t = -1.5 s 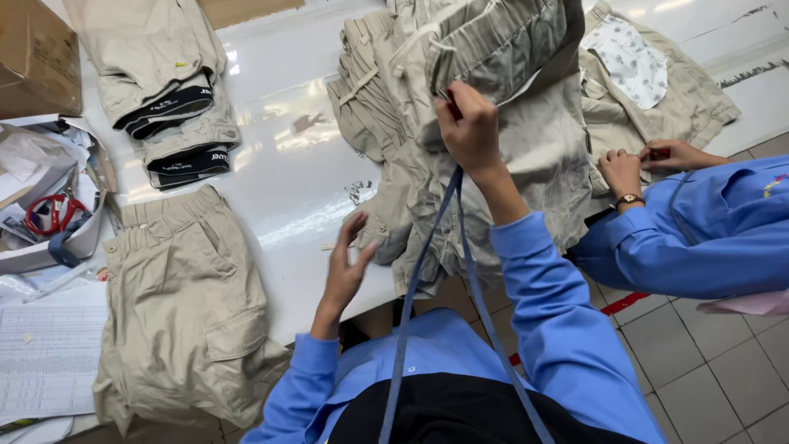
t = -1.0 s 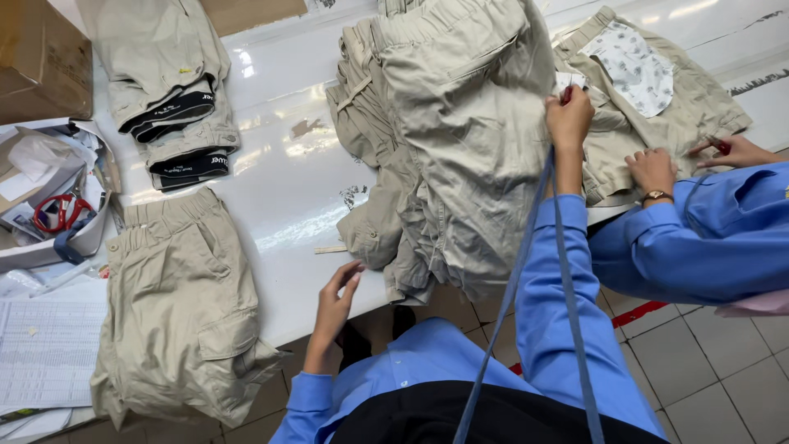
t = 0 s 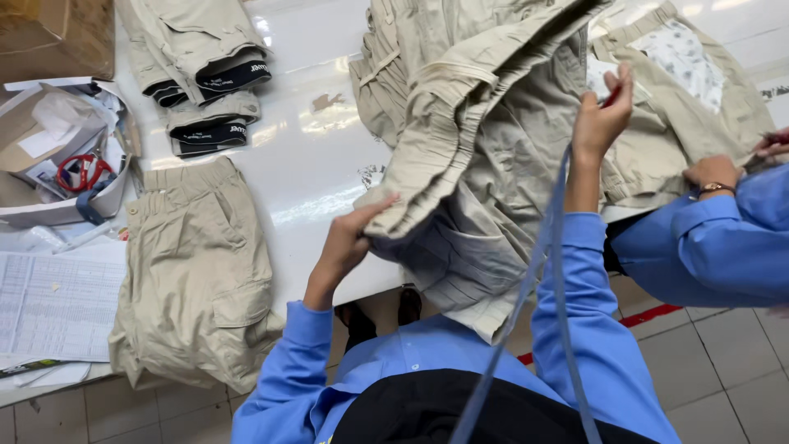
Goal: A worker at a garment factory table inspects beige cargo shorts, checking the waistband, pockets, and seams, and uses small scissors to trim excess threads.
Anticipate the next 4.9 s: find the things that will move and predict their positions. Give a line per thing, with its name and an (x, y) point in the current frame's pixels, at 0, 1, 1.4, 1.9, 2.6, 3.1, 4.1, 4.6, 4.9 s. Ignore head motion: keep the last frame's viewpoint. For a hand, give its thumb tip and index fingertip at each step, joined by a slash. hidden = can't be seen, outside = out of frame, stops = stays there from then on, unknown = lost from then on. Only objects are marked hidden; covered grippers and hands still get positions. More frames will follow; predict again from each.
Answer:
beige cargo shorts: (475, 166) (253, 287) (324, 232) (331, 225) (348, 223) (340, 221) (325, 223) stops
small red thread snips: (611, 95) (497, 165) (419, 160) (400, 182) (311, 196) (299, 199) (391, 183) (515, 195) (519, 219)
left hand: (371, 241)/(396, 205) outside (231, 254)/(203, 247) (222, 252)/(195, 247) (263, 189)/(255, 201) (265, 210)/(246, 198) (213, 203)/(203, 195) (132, 155)/(142, 143) unknown
right hand: (593, 99)/(629, 63) (484, 171)/(485, 192) (421, 172)/(422, 149) (404, 190)/(402, 179) (305, 205)/(297, 199) (285, 208)/(284, 202) (381, 195)/(376, 185) (506, 184)/(507, 206) (513, 215)/(517, 225)

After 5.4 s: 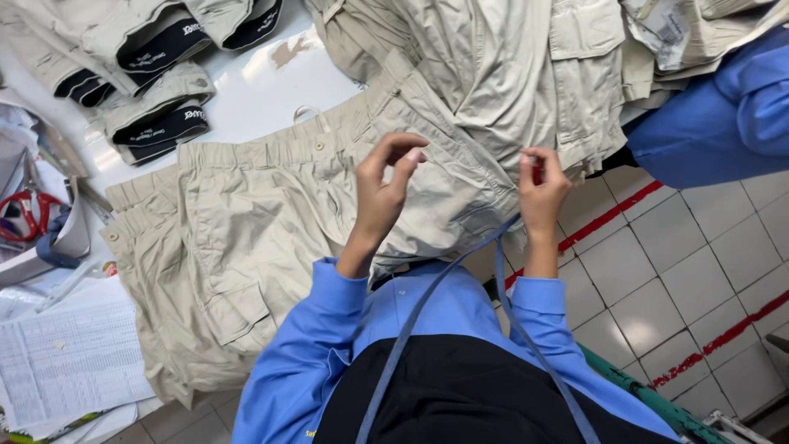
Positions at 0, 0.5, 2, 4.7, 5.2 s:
beige cargo shorts: (339, 203) (339, 203) (376, 182) (283, 225) (317, 214)
small red thread snips: (538, 170) (535, 164) (513, 87) (405, 210) (370, 223)
left hand: (419, 155)/(428, 144) (466, 177)/(464, 177) (375, 118)/(370, 127) unknown
right hand: (528, 162)/(527, 158) (519, 163)/(518, 159) (492, 89)/(485, 72) (407, 226)/(401, 221) (363, 237)/(355, 220)

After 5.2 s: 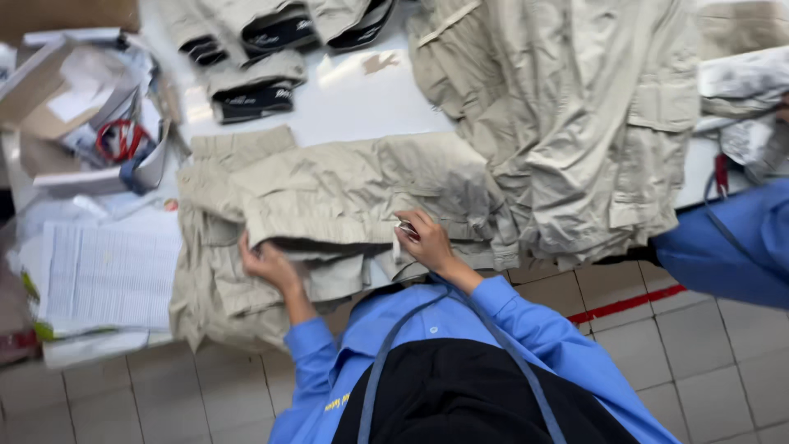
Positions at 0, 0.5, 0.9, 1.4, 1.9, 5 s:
beige cargo shorts: (357, 210) (294, 207) (308, 183) (310, 185) (339, 191) (384, 163)
small red thread snips: (408, 228) (347, 179) (329, 155) (353, 158) (399, 217) (577, 159)
left hand: (263, 249)/(248, 236) (249, 226)/(248, 220) (273, 209)/(282, 209) (261, 198)/(284, 198) (279, 223)/(286, 227) outside
right hand: (397, 239)/(396, 222) (343, 189)/(331, 177) (326, 165)/(315, 147) (350, 168)/(340, 152) (395, 229)/(391, 210) (569, 149)/(566, 143)

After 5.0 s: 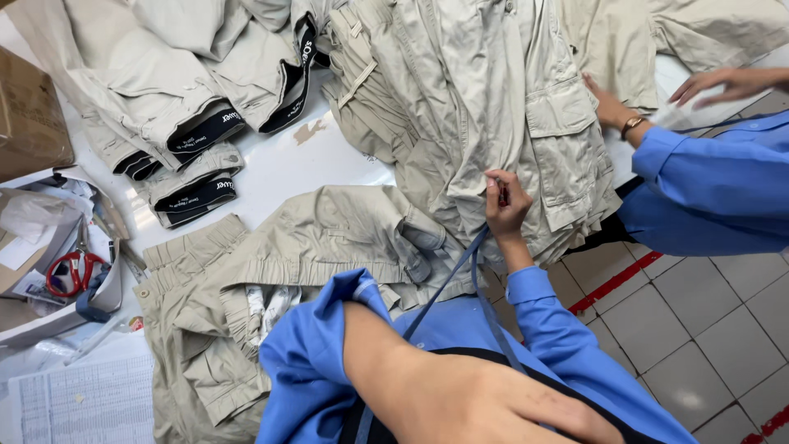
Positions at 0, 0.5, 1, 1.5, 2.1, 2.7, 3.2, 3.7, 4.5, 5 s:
beige cargo shorts: (327, 259) (327, 259) (313, 268) (294, 279) (303, 275) (287, 282) (279, 270) (333, 244) (348, 205) (356, 193)
small red thread snips: (503, 192) (473, 236) (410, 238) (405, 237) (382, 225) (366, 194) (416, 199) (425, 218) (401, 160) (403, 170)
left hand: outside (384, 275)/(394, 258) (335, 290)/(331, 253) (322, 241)/(321, 242) (268, 201)/(281, 213) (390, 262)/(362, 236) (357, 266)/(327, 267) (397, 267)/(381, 247) (365, 239)/(350, 231) unknown
right hand: (493, 185)/(489, 180) (461, 224)/(454, 218) (403, 243)/(415, 244) (386, 232)/(401, 203) (369, 252)/(366, 248) (345, 209)/(337, 208) (392, 201)/(394, 197) (401, 228)/(401, 221) (379, 163)/(398, 175) (385, 164)/(394, 177)

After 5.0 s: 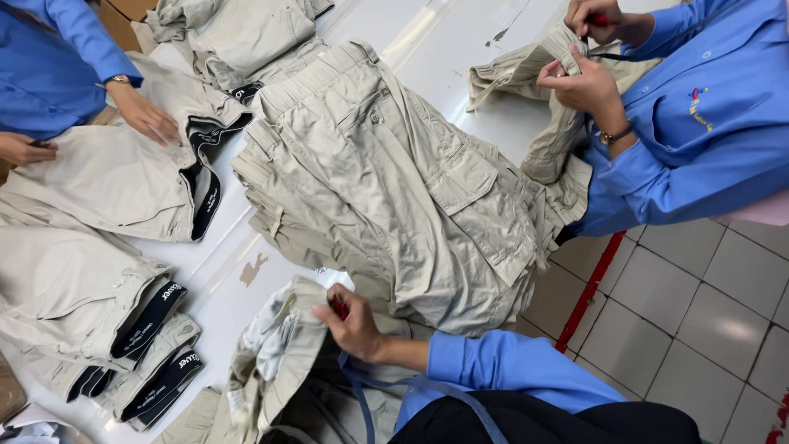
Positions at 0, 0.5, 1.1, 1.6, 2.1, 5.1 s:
beige cargo shorts: (296, 364) (313, 393) (306, 419) (277, 439) (313, 391) outside
small red thread snips: (338, 306) (390, 315) (394, 310) (328, 413) (380, 367) outside
right hand: (317, 311)/(332, 316) (373, 320)/(385, 318) (386, 310)/(395, 309) (320, 431)/(306, 408) (385, 376)/(381, 374) outside

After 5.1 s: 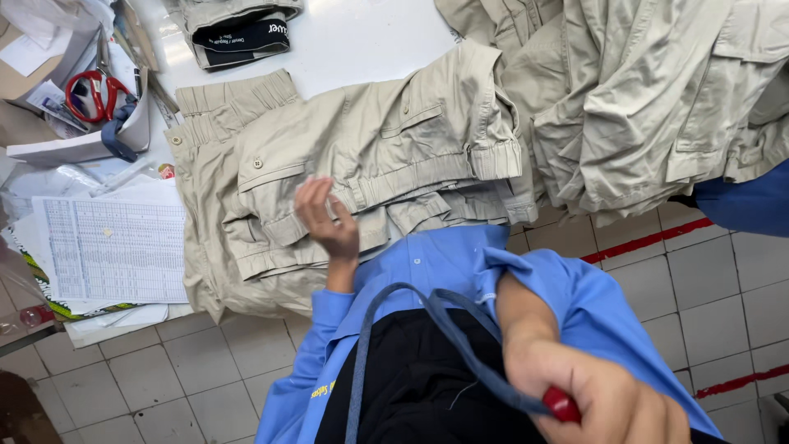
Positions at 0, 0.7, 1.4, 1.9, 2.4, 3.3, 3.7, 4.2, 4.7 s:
beige cargo shorts: (376, 160) (388, 148) (353, 104) (357, 116) (392, 105) (372, 94) (378, 95) (380, 101) (383, 108)
small red thread snips: (561, 405) (530, 148) (495, 97) (441, 173) (375, 160) (370, 118) (394, 110) (379, 128) (371, 195)
left hand: (335, 204)/(331, 188) (362, 218)/(359, 173) (308, 164)/(275, 140) (242, 187)/(232, 196) (322, 188)/(331, 194) (329, 161)/(326, 149) (333, 152)/(362, 137) (291, 153)/(289, 175) (332, 172)/(334, 144)
right hand: (608, 406)/(614, 436) (526, 147)/(535, 111) (485, 96)/(482, 82) (433, 187)/(425, 180) (343, 172)/(362, 178) (349, 142)/(354, 113) (368, 126)/(373, 97) (386, 141)/(372, 125) (378, 208)/(352, 184)

